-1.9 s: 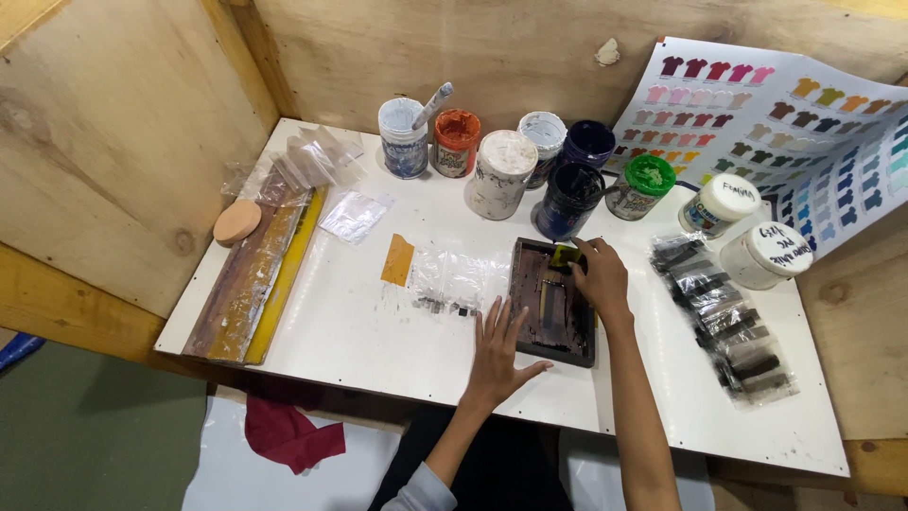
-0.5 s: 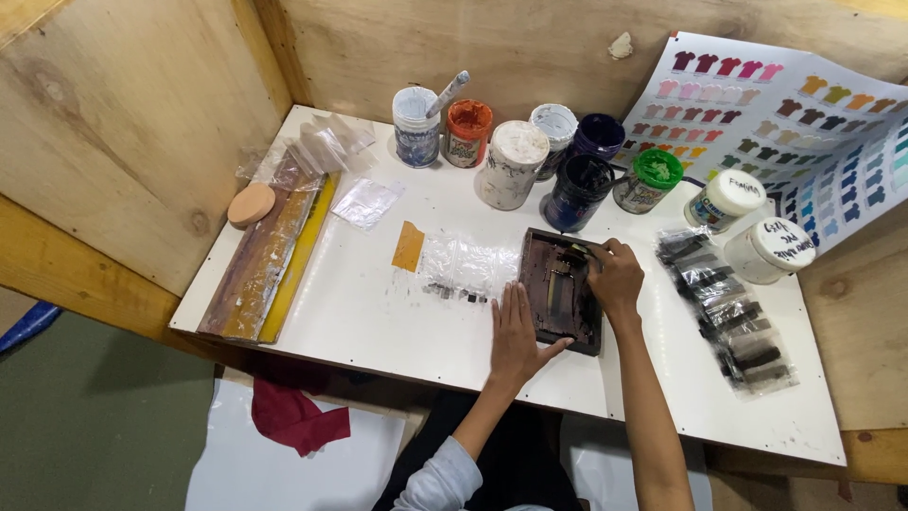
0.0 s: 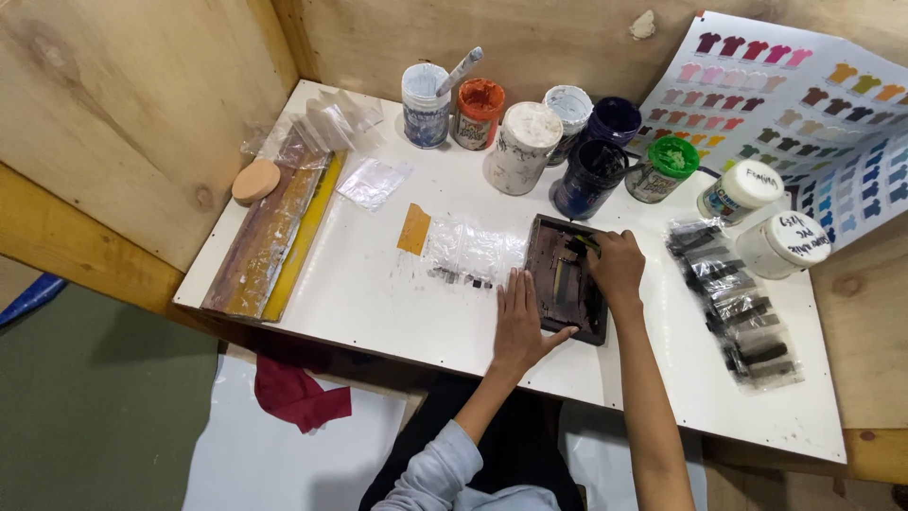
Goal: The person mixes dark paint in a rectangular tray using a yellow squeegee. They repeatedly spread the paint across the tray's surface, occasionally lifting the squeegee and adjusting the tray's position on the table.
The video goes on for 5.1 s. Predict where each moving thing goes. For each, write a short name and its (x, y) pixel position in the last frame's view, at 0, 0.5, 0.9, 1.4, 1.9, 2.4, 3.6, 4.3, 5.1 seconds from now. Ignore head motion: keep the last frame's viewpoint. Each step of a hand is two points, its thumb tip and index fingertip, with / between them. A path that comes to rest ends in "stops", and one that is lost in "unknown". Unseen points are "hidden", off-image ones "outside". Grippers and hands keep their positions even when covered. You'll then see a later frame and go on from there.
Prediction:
small yellow squeegee: (583, 241) (580, 246) (580, 248) (575, 251) (567, 261) (563, 240) (579, 237) (564, 271) (559, 300)
right hand: (590, 249)/(595, 240) (587, 252)/(592, 245) (586, 252)/(590, 243) (581, 259)/(582, 249) (577, 266)/(575, 264) (573, 241)/(570, 242) (592, 240)/(586, 238) (581, 283)/(569, 276) (576, 310)/(565, 305)

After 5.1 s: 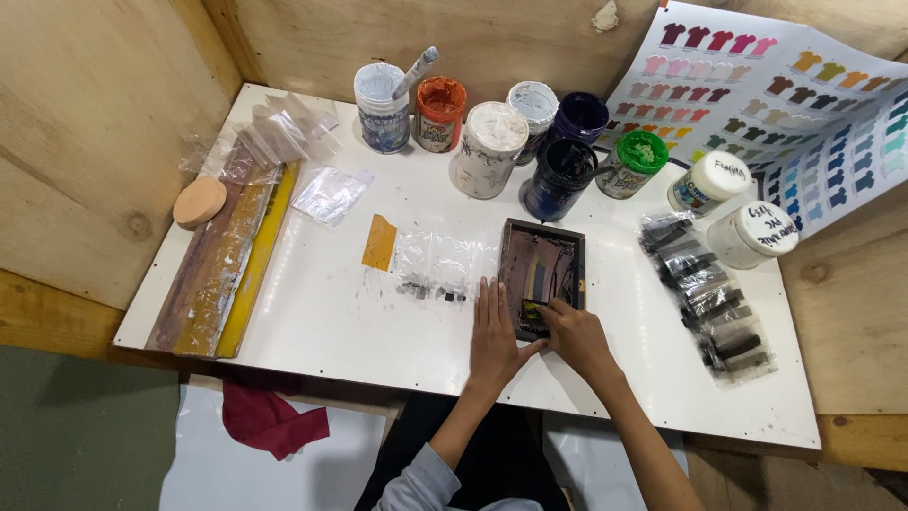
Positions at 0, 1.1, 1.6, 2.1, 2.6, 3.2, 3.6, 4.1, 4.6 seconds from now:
small yellow squeegee: (533, 308) (542, 302) (543, 309) (538, 309) (536, 307) (537, 296) (538, 285) (539, 270) (538, 257)
right hand: (551, 318)/(540, 313) (561, 303)/(550, 299) (558, 317)/(553, 310) (549, 319)/(548, 302) (552, 312)/(547, 301) (549, 299)/(542, 289) (550, 287)/(544, 279) (551, 275)/(552, 262) (544, 260)/(547, 250)

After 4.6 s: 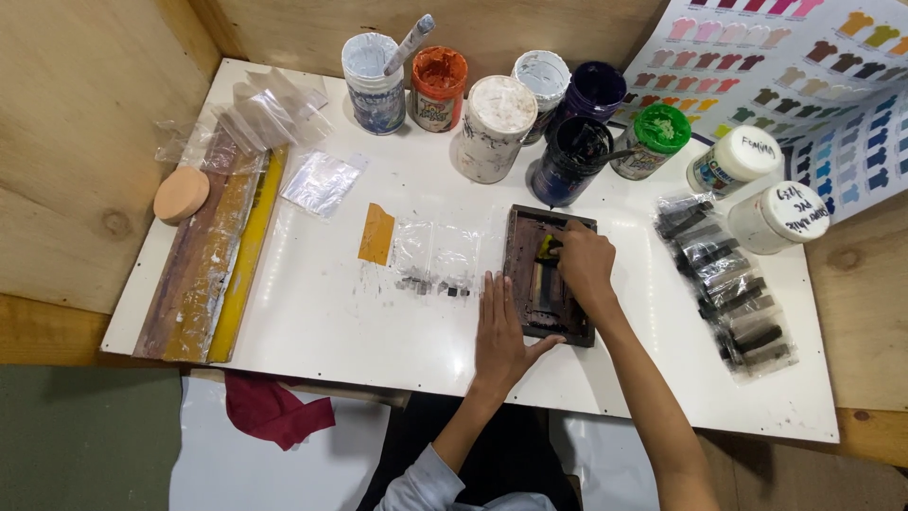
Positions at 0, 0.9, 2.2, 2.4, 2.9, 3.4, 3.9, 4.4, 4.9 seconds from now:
small yellow squeegee: (548, 247) (561, 226) (555, 227) (556, 232) (544, 255) (541, 279) (538, 298) (539, 309) (563, 224)
right hand: (555, 251)/(558, 240) (571, 230)/(578, 219) (563, 232)/(563, 225) (564, 236)/(561, 231) (558, 264)/(550, 257) (558, 285)/(548, 280) (556, 306)/(548, 300) (560, 316)/(546, 310) (577, 226)/(570, 218)

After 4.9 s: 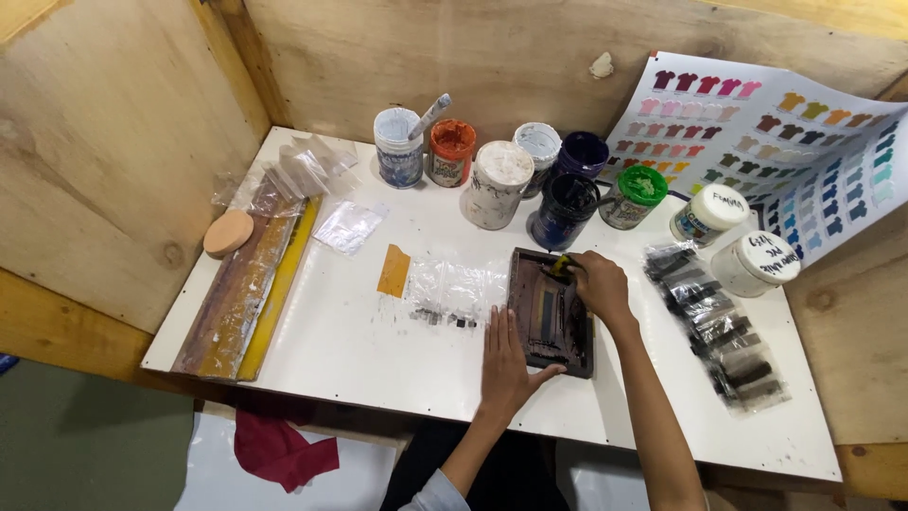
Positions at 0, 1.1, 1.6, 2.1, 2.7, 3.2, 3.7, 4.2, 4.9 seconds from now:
small yellow squeegee: (560, 264) (554, 263) (554, 263) (554, 263) (554, 263) (598, 259) (635, 265) (512, 247) (509, 247)
dark rectangular tray (printing screen frame): (549, 312) (549, 312) (548, 312) (551, 312) (552, 310) (582, 306) (613, 314) (505, 295) (501, 291)
left hand: (567, 369)/(511, 312) (548, 349)/(495, 303) (482, 305)/(458, 273) (478, 301)/(449, 270) (474, 303)/(448, 271) (471, 299)/(444, 268) (464, 296)/(447, 268) (464, 297)/(464, 273) (466, 295)/(467, 273)
right hand: (573, 266)/(567, 259) (601, 284)/(604, 281) (574, 299)/(592, 289) (579, 301)/(598, 275) (582, 302)/(602, 272) (609, 302)/(639, 278) (648, 315)/(685, 279) (538, 285)/(552, 248) (534, 281)/(544, 251)

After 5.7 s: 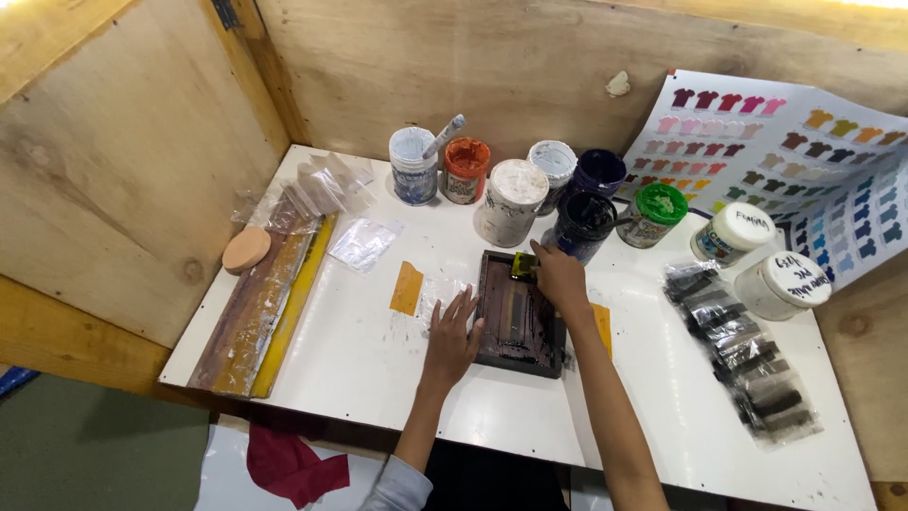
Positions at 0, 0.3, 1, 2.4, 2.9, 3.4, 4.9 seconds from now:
small yellow squeegee: (525, 265) (523, 267) (525, 274) (523, 266) (525, 266) (523, 273) (512, 330)
left hand: (483, 319)/(480, 295) (485, 320)/(480, 295) (502, 338)/(481, 294) (503, 342)/(479, 293) (504, 341)/(479, 292) (510, 348)/(480, 293) (515, 375)/(482, 294)
right hand: (540, 268)/(531, 244) (531, 270)/(530, 255) (529, 280)/(530, 273) (530, 267)/(529, 263) (531, 266)/(530, 259) (532, 279)/(527, 272) (528, 342)/(516, 333)

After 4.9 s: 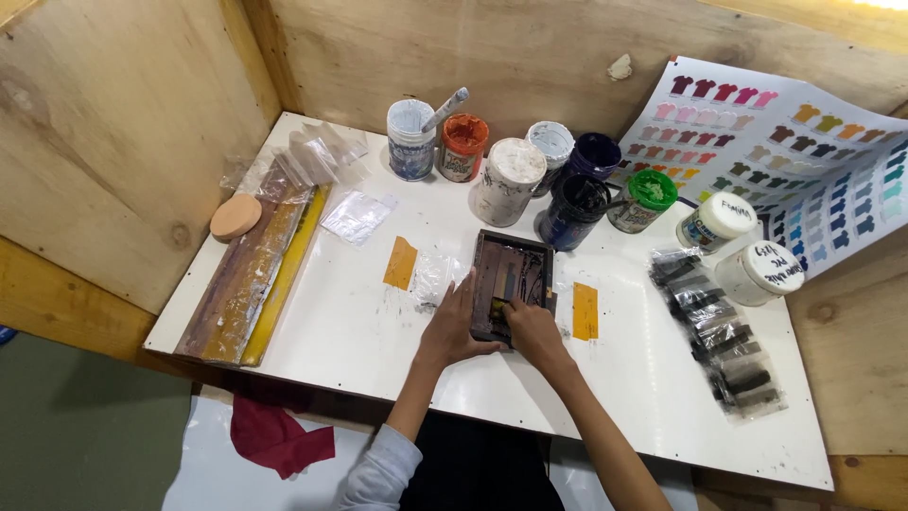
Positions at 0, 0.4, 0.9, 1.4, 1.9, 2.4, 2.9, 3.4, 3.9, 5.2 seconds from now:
small yellow squeegee: (501, 308) (498, 312) (495, 311) (501, 303) (505, 298) (508, 305) (506, 320) (507, 319) (506, 318) (509, 276)
right hand: (516, 320)/(505, 311) (516, 327)/(502, 315) (507, 340)/(504, 315) (519, 312)/(513, 303) (521, 304)/(514, 298) (526, 310)/(518, 302) (520, 322)/(512, 315) (512, 324)/(513, 302) (515, 321)/(514, 302) (518, 280)/(522, 269)

